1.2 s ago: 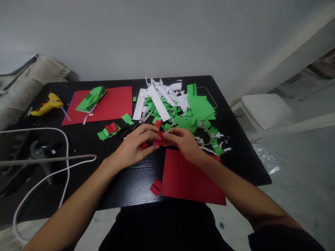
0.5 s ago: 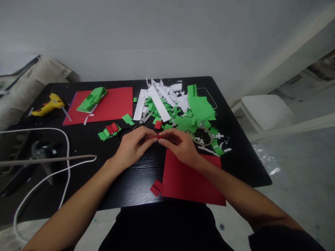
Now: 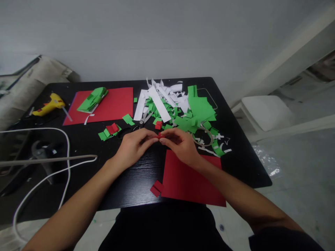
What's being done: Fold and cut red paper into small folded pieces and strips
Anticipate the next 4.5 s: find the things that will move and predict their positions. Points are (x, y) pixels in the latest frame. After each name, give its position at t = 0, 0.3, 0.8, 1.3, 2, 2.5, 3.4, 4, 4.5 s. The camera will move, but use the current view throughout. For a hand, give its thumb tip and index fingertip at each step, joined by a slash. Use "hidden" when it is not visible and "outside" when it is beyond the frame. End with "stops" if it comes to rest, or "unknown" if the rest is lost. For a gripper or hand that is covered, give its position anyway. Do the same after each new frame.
left hand: (156, 139)/(157, 138) (156, 140)/(157, 139) (157, 140)/(158, 143) (158, 140)/(158, 145) (158, 141)/(158, 145) stops
right hand: (160, 140)/(160, 135) (160, 139)/(160, 138) (160, 139)/(161, 138) (159, 140)/(160, 139) (159, 141)/(160, 142) (160, 139)/(161, 138) stops

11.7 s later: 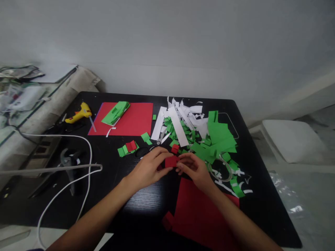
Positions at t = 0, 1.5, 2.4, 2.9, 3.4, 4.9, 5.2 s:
small red paper piece: (171, 162) (158, 170) stops
large red paper sheet: (205, 216) (205, 216) (205, 216) (211, 202) (211, 201) (210, 220) (183, 210)
left hand: (171, 166)/(174, 155) outside unknown
right hand: (178, 165)/(179, 158) outside/(147, 242) unknown

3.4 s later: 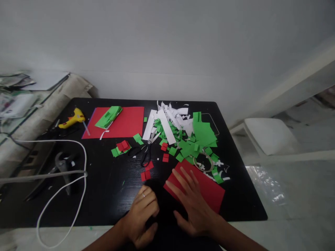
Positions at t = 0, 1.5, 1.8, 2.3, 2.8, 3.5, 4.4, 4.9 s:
large red paper sheet: (195, 189) (187, 199) (168, 196) (177, 190) (163, 196) (152, 193) (152, 196) (149, 198)
left hand: (156, 222)/(154, 219) (154, 170)/(160, 169) (155, 173)/(163, 170) (165, 177)/(169, 173) (166, 177)/(170, 172) (160, 171)/(161, 167) (163, 171)/(160, 174) (161, 177)/(158, 177)
right hand: (175, 210)/(168, 182) (195, 170)/(196, 155) (177, 162)/(175, 154) (179, 157)/(169, 154) (178, 161)/(172, 150) (163, 167)/(162, 159) (165, 178)/(165, 168) (161, 187)/(162, 173)

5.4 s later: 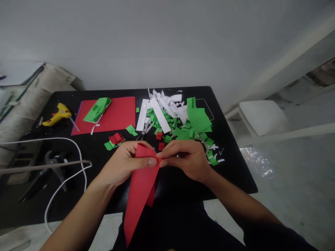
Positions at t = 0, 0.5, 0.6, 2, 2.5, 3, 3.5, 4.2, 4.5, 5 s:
large red paper sheet: (141, 188) (142, 185) (142, 183) (151, 175) (156, 175) (159, 180) (161, 180) (162, 176) (161, 176) (161, 171)
left hand: (158, 160)/(154, 158) (161, 154)/(156, 154) (161, 155)/(156, 155) (154, 143)/(150, 143) (148, 142)/(144, 143) (148, 144)/(144, 139) (148, 144)/(146, 138) (148, 144)/(144, 138) stops
right hand: (157, 166)/(158, 156) (160, 160)/(160, 152) (160, 162)/(160, 151) (160, 147)/(163, 146) (159, 145)/(161, 142) (159, 145)/(159, 141) (160, 143)/(160, 141) (157, 144)/(159, 140) (161, 138)/(159, 139) (156, 149)/(159, 142)

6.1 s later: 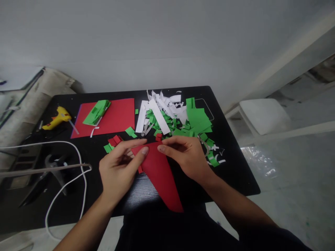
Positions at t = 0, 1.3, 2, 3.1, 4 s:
large red paper sheet: (161, 175) (160, 175) (161, 159) (171, 180) (175, 183)
left hand: (145, 149)/(143, 140) (146, 151)/(148, 158) (147, 165)/(141, 174) (154, 163)/(153, 165) (154, 172)/(154, 159)
right hand: (156, 149)/(159, 145) (161, 142)/(164, 142) (176, 134)/(178, 137) (154, 161)/(156, 153) (153, 166)/(157, 156)

